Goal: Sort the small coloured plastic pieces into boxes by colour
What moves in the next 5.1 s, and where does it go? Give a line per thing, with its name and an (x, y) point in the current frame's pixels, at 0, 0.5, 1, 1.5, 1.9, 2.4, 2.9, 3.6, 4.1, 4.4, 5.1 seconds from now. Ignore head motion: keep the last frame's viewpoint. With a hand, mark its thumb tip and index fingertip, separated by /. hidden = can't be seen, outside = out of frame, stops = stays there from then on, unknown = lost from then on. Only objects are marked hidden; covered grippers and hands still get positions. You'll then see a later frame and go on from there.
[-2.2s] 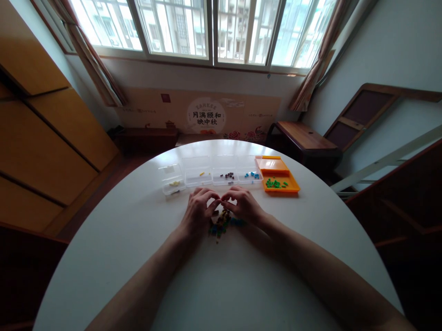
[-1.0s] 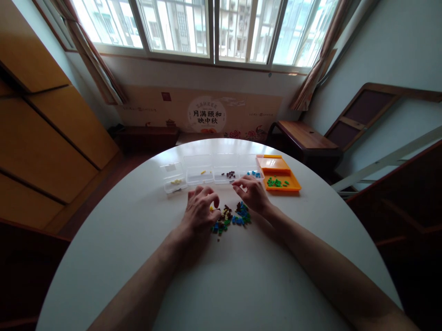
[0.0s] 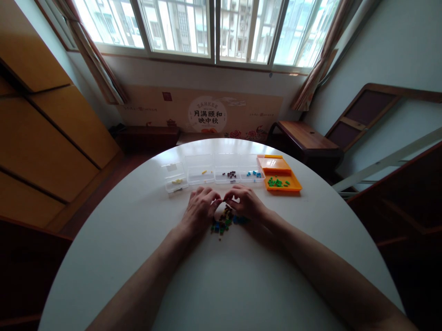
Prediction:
small brown plastic piece: (223, 200) (231, 174) hidden hidden hidden hidden hidden hidden hidden hidden hidden
small brown plastic piece: hidden hidden hidden (224, 206) (224, 201) (223, 200) (235, 176) hidden hidden hidden hidden
left hand: (221, 199)/(219, 202) (218, 199)/(215, 202) (222, 208)/(229, 204) (223, 205)/(224, 208) (222, 201)/(222, 202) (222, 200)/(221, 201) (220, 199)/(219, 202) (220, 211)/(227, 213) (224, 207)/(224, 210) (223, 202)/(223, 205) (223, 202)/(223, 205)
right hand: (227, 201)/(225, 202) (235, 175)/(232, 175) (236, 185)/(232, 183) (232, 197)/(230, 198) (227, 204)/(225, 202) (225, 202)/(225, 201) (237, 177)/(235, 178) (241, 183)/(239, 182) (236, 192)/(234, 193) (227, 207)/(225, 205) (225, 204)/(225, 204)

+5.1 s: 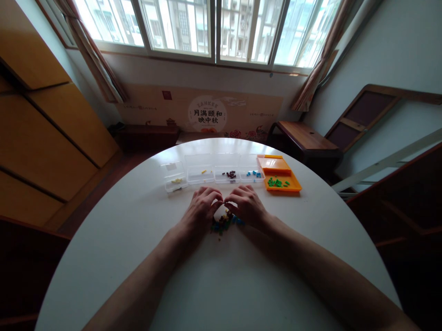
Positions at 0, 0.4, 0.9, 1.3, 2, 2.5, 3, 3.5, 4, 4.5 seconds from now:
small yellow plastic piece: hidden hidden (208, 208) (208, 208) (208, 208) (208, 206) (214, 203) (219, 200) (206, 173) hidden
left hand: (223, 202)/(222, 204) (217, 198)/(220, 198) (197, 199)/(208, 194) (200, 197)/(204, 196) (206, 207)/(205, 207) (207, 207)/(205, 210) (212, 203)/(212, 206) (209, 199)/(208, 202) (199, 204)/(207, 201) (206, 206)/(209, 208)
right hand: (225, 204)/(225, 204) (227, 198)/(228, 199) (234, 171)/(232, 168) (229, 189)/(227, 188) (232, 192)/(230, 193) (230, 194)/(229, 195) (218, 205)/(215, 204) (221, 201)/(219, 203) (209, 174)/(208, 177) (224, 188)/(223, 190)

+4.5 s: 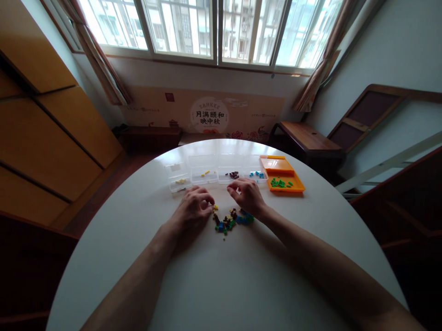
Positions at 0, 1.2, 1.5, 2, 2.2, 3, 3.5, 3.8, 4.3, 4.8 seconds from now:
small yellow plastic piece: (216, 208) (216, 208) (216, 208) (218, 207) (222, 203) (225, 199) (208, 178) hidden hidden hidden
left hand: (211, 206)/(214, 207) (197, 185)/(197, 185) (215, 205)/(222, 204) (218, 204)/(218, 206) (221, 201)/(221, 203) (224, 200)/(223, 203) (208, 179)/(207, 181) (197, 174)/(197, 179) (219, 204)/(223, 207) (222, 198)/(222, 199)
right hand: (229, 188)/(228, 190) (227, 203)/(226, 203) (228, 202)/(227, 203) (228, 203)/(226, 204) (226, 203)/(224, 205) (228, 202)/(228, 204) (230, 199)/(227, 199) (230, 198)/(228, 200) (233, 196)/(231, 198) (237, 192)/(235, 195)

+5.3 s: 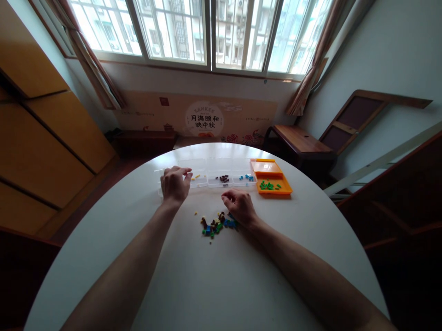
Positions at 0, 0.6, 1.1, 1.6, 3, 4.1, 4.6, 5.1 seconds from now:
tiny yellow plastic piece: (195, 213) (197, 213) (195, 181) hidden hidden hidden hidden hidden
small pale yellow plastic piece: hidden hidden hidden hidden (214, 205) (216, 199) (165, 179) hidden
left hand: (191, 174)/(193, 172) (196, 213)/(197, 213) (194, 182)/(195, 183) (201, 207)/(204, 207) (214, 203)/(215, 207) (214, 198)/(213, 201) (163, 178)/(162, 178) (204, 198)/(206, 199)
right hand: (224, 197)/(221, 199) (225, 197)/(222, 200) (226, 197)/(222, 199) (225, 197)/(222, 199) (215, 205)/(218, 208) (219, 200)/(217, 203) (220, 200)/(217, 202) (225, 195)/(220, 197)

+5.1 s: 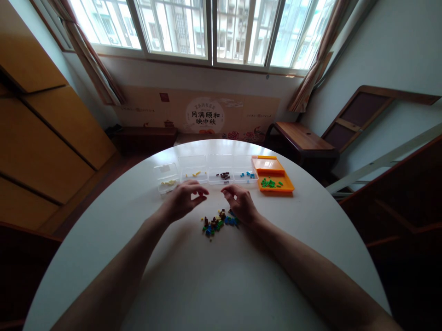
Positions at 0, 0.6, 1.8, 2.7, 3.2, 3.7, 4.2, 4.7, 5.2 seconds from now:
left hand: (204, 195)/(206, 195) (217, 209)/(217, 215) (192, 193)/(193, 193) (203, 219)/(204, 221) (206, 211)/(205, 215) (204, 203)/(203, 206) (185, 175)/(185, 175) (165, 187)/(165, 185) (162, 195)/(161, 198)

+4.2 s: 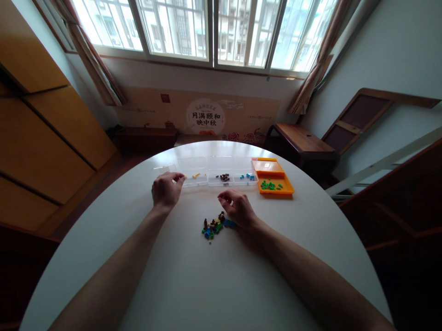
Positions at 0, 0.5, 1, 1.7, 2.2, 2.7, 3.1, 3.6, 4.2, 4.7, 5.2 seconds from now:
small clear lidded plastic box: (166, 175) (165, 181) (164, 186) (176, 194) (169, 197) (163, 191) (158, 186) (160, 185) (170, 183) stops
small yellow plastic piece: hidden hidden hidden (190, 205) (192, 193) (193, 183) (193, 176) hidden hidden hidden hidden
left hand: (184, 177)/(184, 177) (163, 189)/(163, 188) (161, 198)/(160, 200) (175, 208)/(173, 211) (173, 209)/(170, 215) (162, 202)/(162, 204) (157, 196)/(157, 197) (159, 195)/(159, 192) (220, 228)/(222, 227) (233, 219)/(232, 220) (231, 224)/(235, 226)
right hand: (221, 199)/(218, 201) (220, 199)/(218, 201) (220, 200)/(217, 202) (195, 197)/(193, 196) (181, 200)/(183, 206) (174, 189)/(176, 192) (195, 175)/(195, 176) (212, 178)/(211, 180) (244, 218)/(239, 217) (240, 217)/(237, 218) (234, 221)/(231, 222)

